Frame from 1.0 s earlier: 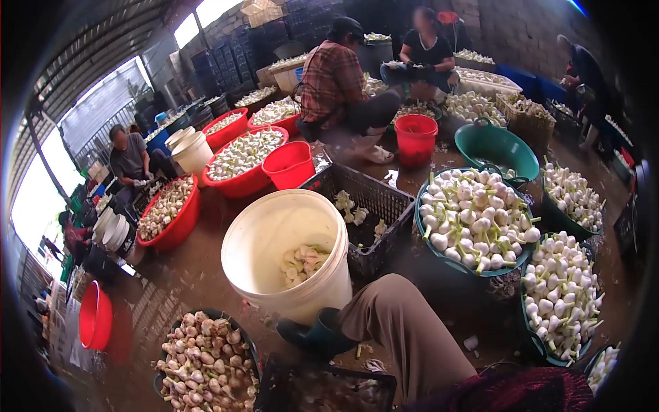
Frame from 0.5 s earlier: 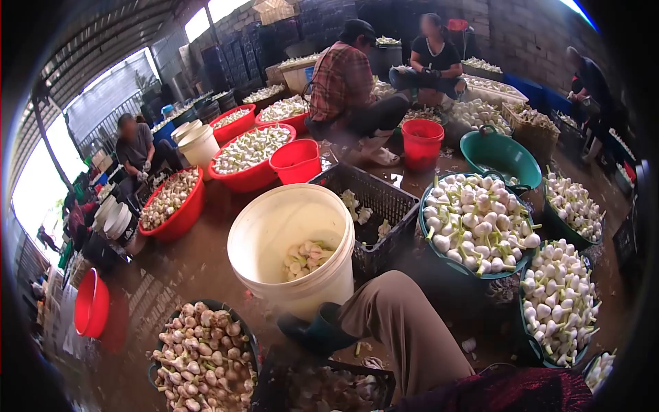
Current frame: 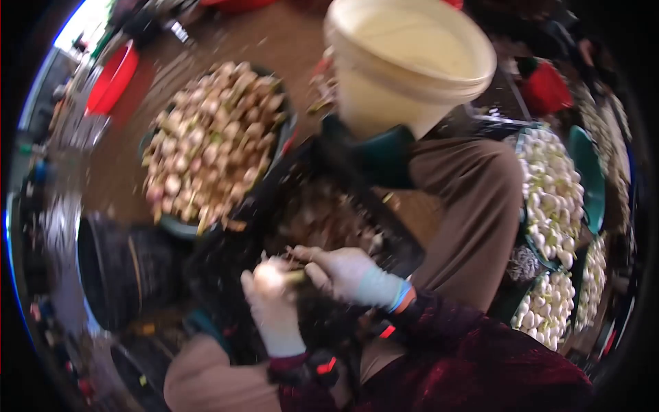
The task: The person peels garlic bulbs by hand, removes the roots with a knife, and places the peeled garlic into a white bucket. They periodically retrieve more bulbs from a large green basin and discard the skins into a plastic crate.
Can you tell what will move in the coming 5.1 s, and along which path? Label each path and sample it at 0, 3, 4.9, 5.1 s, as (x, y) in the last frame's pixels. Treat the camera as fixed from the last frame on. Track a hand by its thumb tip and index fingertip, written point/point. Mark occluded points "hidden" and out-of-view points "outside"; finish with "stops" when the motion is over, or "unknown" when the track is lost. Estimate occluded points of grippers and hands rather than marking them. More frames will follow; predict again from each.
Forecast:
garlic bulb: (271, 276) (277, 273) hidden (291, 259)
small knife: (295, 257) hidden hidden (310, 239)
left hand: (261, 280)/(261, 265) (277, 275)/(275, 263) unknown
right hand: (311, 269)/(302, 253) (298, 264)/(299, 265) unknown

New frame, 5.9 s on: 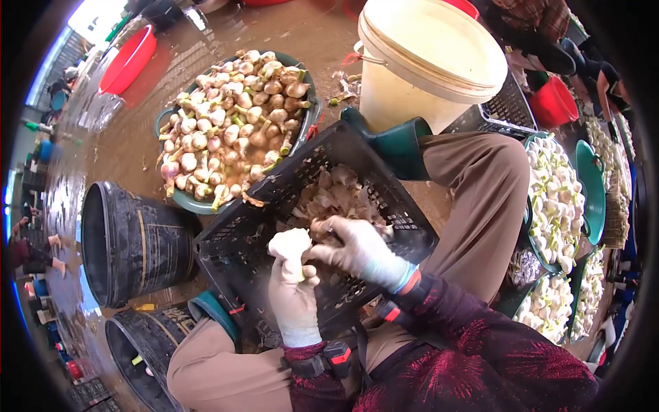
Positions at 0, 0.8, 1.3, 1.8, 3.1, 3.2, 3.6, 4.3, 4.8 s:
garlic bulb: (290, 246) (289, 237) (302, 238) (274, 258) (247, 260) (205, 283) hidden hidden hidden
small knife: (318, 233) (333, 211) (340, 201) (324, 228) (338, 218) (339, 217) (322, 232) (322, 221) (271, 221)
left hand: (289, 258)/(291, 244) (295, 247)/(295, 244) (302, 251)/(291, 242) (270, 272)/(271, 256) (248, 277)/(251, 264) (206, 304)/(210, 287) (116, 229)/(121, 212) (209, 157)/(204, 144) (285, 237)/(283, 231)
right hand: (318, 249)/(319, 230) (322, 232)/(321, 212) (339, 206)/(346, 204) (327, 238)/(323, 226) (328, 223)/(334, 218) (332, 225)/(335, 221) (316, 237)/(326, 232) (322, 228)/(328, 225) (305, 253)/(288, 227)

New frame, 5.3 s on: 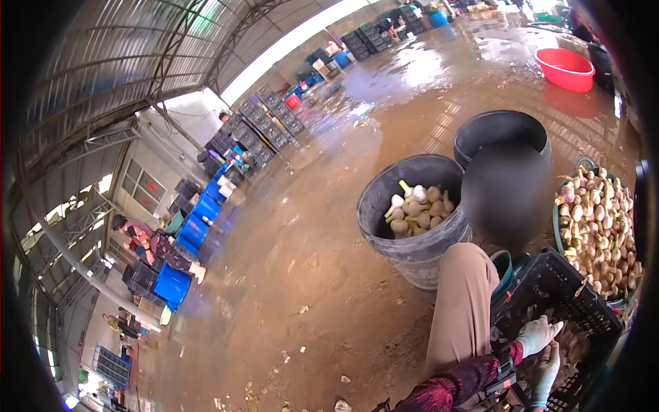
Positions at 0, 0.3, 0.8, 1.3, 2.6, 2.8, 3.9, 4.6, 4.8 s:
garlic bulb: (571, 328) (567, 330) (561, 334) (563, 336) (564, 328) (562, 305) hidden hidden hidden
garlic bulb: hidden hidden hidden hidden hidden hidden (592, 272) (559, 337) (557, 338)
small knife: (584, 324) (581, 330) (575, 339) hidden hidden hidden (580, 338) (559, 346) (558, 345)
left hand: (552, 331)/(547, 322) (554, 329)/(542, 327) (560, 325)/(566, 319) (559, 337)/(560, 329) (560, 331)/(559, 334) (555, 307)/(556, 313) (589, 277)/(594, 266) (562, 323)/(561, 335) (562, 324)/(563, 332)
right hand: (547, 346)/(546, 341) (548, 350)/(550, 349) (566, 341)/(562, 337) (567, 341)/(568, 343) (584, 346)/(577, 360) (565, 352)/(564, 357) (580, 337)/(578, 332) (551, 354)/(566, 339) (554, 351)/(560, 342)

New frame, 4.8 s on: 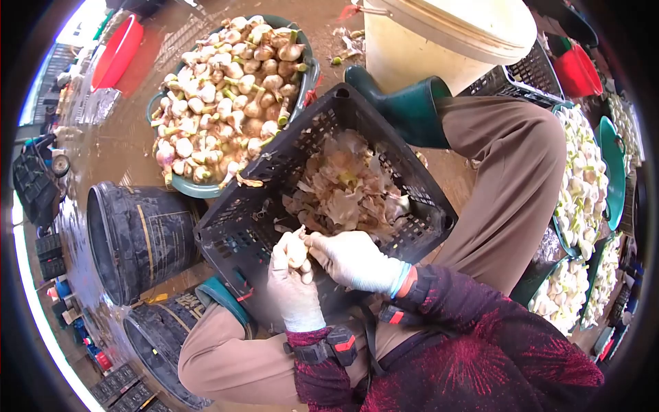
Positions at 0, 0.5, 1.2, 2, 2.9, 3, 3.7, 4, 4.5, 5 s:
garlic bulb: (295, 250) (301, 257) (309, 242) (303, 229) (306, 236) (305, 234) (239, 250) (84, 253) hidden hidden
garlic bulb: hidden hidden hidden hidden hidden hidden hidden hidden (212, 156) (282, 255)
small knife: (308, 243) (314, 236) (329, 212) (321, 228) hidden hidden (336, 205) (329, 222) (324, 213) (304, 250)
left hand: (275, 246)/(291, 234) (277, 251)/(293, 237) (294, 249)/(302, 231) (303, 240)/(292, 221) (305, 247)/(310, 233) (305, 244)/(310, 231) (228, 264)/(241, 270) (81, 251)/(90, 224) (227, 174)/(228, 169) (268, 253)/(281, 229)
right hand: (313, 254)/(306, 235) (309, 254)/(316, 245) (321, 219)/(323, 219) (323, 235)/(325, 227) (322, 242)/(323, 230) (319, 230)/(321, 217) (321, 218)/(330, 215) (316, 230)/(329, 222) (321, 220)/(329, 217) (302, 267)/(290, 235)

